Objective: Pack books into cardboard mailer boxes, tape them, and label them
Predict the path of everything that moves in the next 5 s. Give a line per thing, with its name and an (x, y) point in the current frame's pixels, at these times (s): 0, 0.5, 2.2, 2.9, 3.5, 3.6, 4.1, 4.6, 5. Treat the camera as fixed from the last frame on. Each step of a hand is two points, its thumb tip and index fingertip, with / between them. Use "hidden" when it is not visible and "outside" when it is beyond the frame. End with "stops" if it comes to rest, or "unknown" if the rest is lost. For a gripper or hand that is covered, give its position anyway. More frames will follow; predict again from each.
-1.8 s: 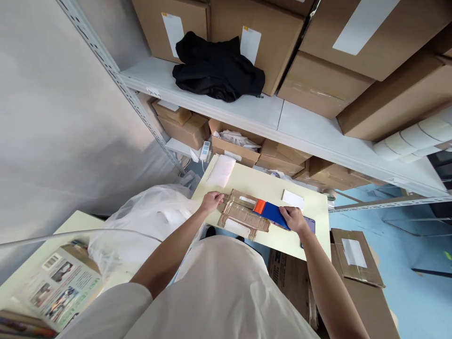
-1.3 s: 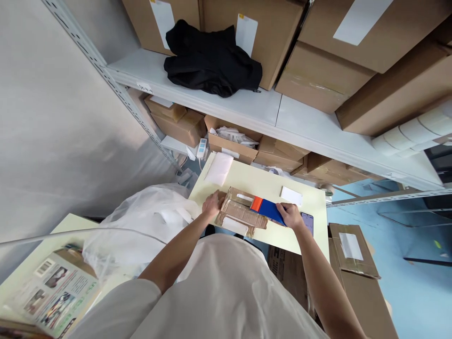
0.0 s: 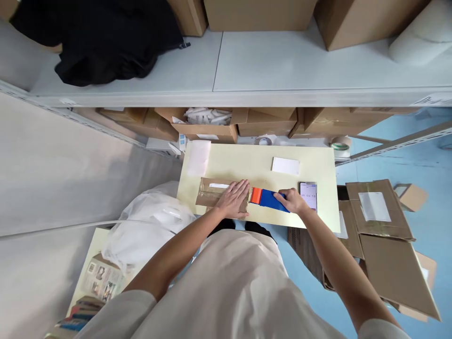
small cardboard mailer box: (222, 196) (222, 197) (203, 207) (211, 200) (201, 198) (205, 198) (210, 199) (217, 187) (226, 185)
blue and orange tape dispenser: (270, 199) (261, 199) (278, 200) stops
left hand: (250, 215)/(251, 186) (249, 214)/(251, 200) (196, 194)/(208, 189) (205, 198)/(208, 189) (208, 188)/(213, 186) (219, 188)/(215, 189) (214, 213)/(200, 178) (219, 205)/(205, 172) (188, 171)/(187, 167)
right hand: (274, 194)/(284, 204) (259, 196)/(266, 197) unknown

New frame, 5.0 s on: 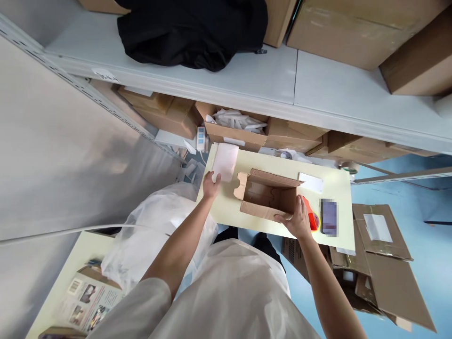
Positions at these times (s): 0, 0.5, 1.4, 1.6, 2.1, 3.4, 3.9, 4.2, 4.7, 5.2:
small cardboard mailer box: (270, 196) (269, 197) (268, 198) (269, 199) (271, 200) (271, 197) (270, 198) (270, 200) (268, 209) (268, 209)
blue and orange tape dispenser: (310, 216) (310, 216) (310, 216) (310, 216) (310, 216) (310, 216) (304, 210) (316, 205) (290, 206) (290, 208)
book in pale pink wrapping: (225, 162) (223, 162) (271, 197) (271, 199) (268, 199) hidden hidden hidden hidden hidden
left hand: (221, 175)/(216, 170) (220, 175)/(217, 169) (254, 192)/(259, 186) (259, 197)/(261, 185) (247, 224)/(249, 186) (247, 197)/(247, 177) (258, 208)/(265, 192) (258, 210)/(265, 196) (264, 193)/(266, 191) (270, 194)/(270, 198)

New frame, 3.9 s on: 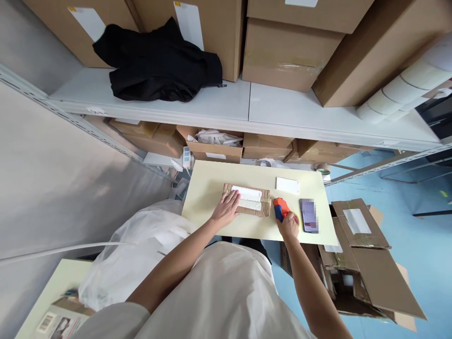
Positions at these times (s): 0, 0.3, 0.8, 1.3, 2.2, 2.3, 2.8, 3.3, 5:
small cardboard mailer box: (246, 201) (246, 203) (243, 210) (243, 210) (243, 207) (243, 207) (246, 205) (236, 202) (234, 201)
blue and orange tape dispenser: (283, 211) (288, 202) (260, 204) (260, 205) (265, 205) (265, 205) (286, 206) (275, 204) (285, 214)
left hand: (238, 212)/(242, 196) (238, 215)/(242, 200) (237, 196)/(241, 194) (243, 196)/(244, 200) (223, 197)/(224, 197) (222, 197)/(219, 192) (234, 220)/(237, 190) (265, 222)/(264, 194) (219, 194)/(214, 191)
right hand: (278, 218)/(284, 215) (289, 210)/(289, 210) (264, 195)/(274, 205) (263, 197)/(273, 207) (268, 198)/(277, 209) (269, 198)/(276, 208) (287, 201)/(294, 210) (279, 198)/(286, 207) (254, 193)/(253, 192)

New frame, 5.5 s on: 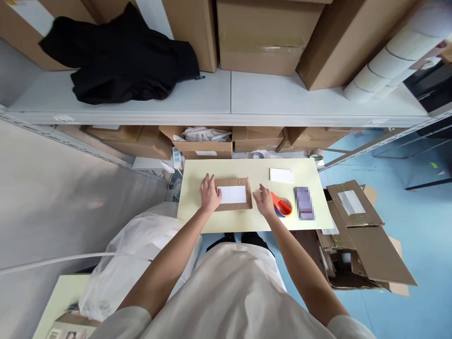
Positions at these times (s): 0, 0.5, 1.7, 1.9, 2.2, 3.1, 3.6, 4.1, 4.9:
small cardboard mailer box: (230, 194) (229, 194) (238, 197) (235, 199) (233, 198) (231, 193) (230, 196) (230, 195) (225, 184)
blue and orange tape dispenser: (281, 204) (276, 198) (261, 235) (256, 234) (257, 232) (258, 189) (253, 190) (258, 225) (256, 216)
left hand: (220, 189)/(214, 175) (257, 195)/(258, 187) (249, 193)/(249, 193) (246, 193)/(245, 194) (248, 195)/(250, 190) (242, 184)/(242, 175) (243, 186)/(243, 177) (237, 180)/(233, 173) (241, 186)/(238, 169)
right hand: (256, 195)/(259, 187) (275, 207)/(274, 205) (264, 230)/(257, 238) (259, 230)/(252, 240) (260, 229)/(252, 237) (259, 180)/(255, 182) (258, 197)/(253, 183) (263, 236)/(261, 215) (260, 224)/(258, 205)

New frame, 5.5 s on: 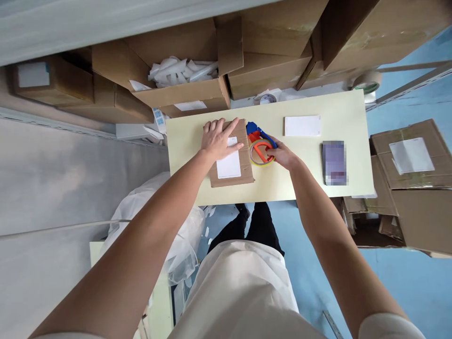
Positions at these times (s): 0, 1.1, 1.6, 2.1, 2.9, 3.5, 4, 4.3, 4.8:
small cardboard mailer box: (229, 155) (219, 149) (221, 152) (223, 152) (225, 155) (239, 164) (239, 160) (235, 162) (231, 164)
blue and orange tape dispenser: (261, 144) (263, 154) (233, 197) (380, 31) outside stops
left hand: (242, 146)/(237, 118) (242, 146)/(236, 122) (241, 145)/(233, 123) (208, 168)/(195, 153) (208, 178)/(198, 167) (206, 169)/(207, 177) (208, 172)/(197, 157) (231, 167)/(225, 149) (286, 128)/(283, 121)
right hand: (266, 152)/(260, 134) (268, 167)/(261, 148) (244, 199)/(229, 179) unknown

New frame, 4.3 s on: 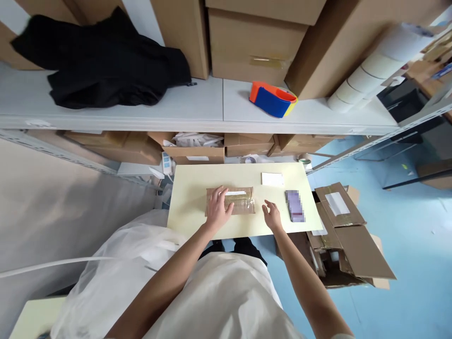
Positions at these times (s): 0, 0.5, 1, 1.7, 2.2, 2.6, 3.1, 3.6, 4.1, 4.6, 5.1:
white shipping label: (273, 179) (273, 179) (267, 178) (274, 172) (260, 164) (257, 168) (253, 169) (259, 183) (239, 201) (220, 219) (211, 234)
left hand: (231, 202)/(228, 190) (263, 180)/(261, 176) (259, 179)/(257, 175) (267, 182)/(267, 178) (259, 167)/(252, 163) (264, 168)/(264, 172) (256, 165)/(254, 168) (262, 169)/(260, 176) (236, 210)/(235, 206) (210, 232)/(217, 231) (224, 241)/(227, 241)
right hand: (264, 205)/(263, 200) (267, 186)/(270, 177) (268, 189)/(264, 183) (276, 183)/(269, 181) (269, 168)/(266, 170) (266, 169)/(264, 173) (267, 175)/(265, 168) (266, 177)/(263, 169) (242, 208)/(242, 193) (228, 237)/(217, 233) (227, 243)/(223, 238)

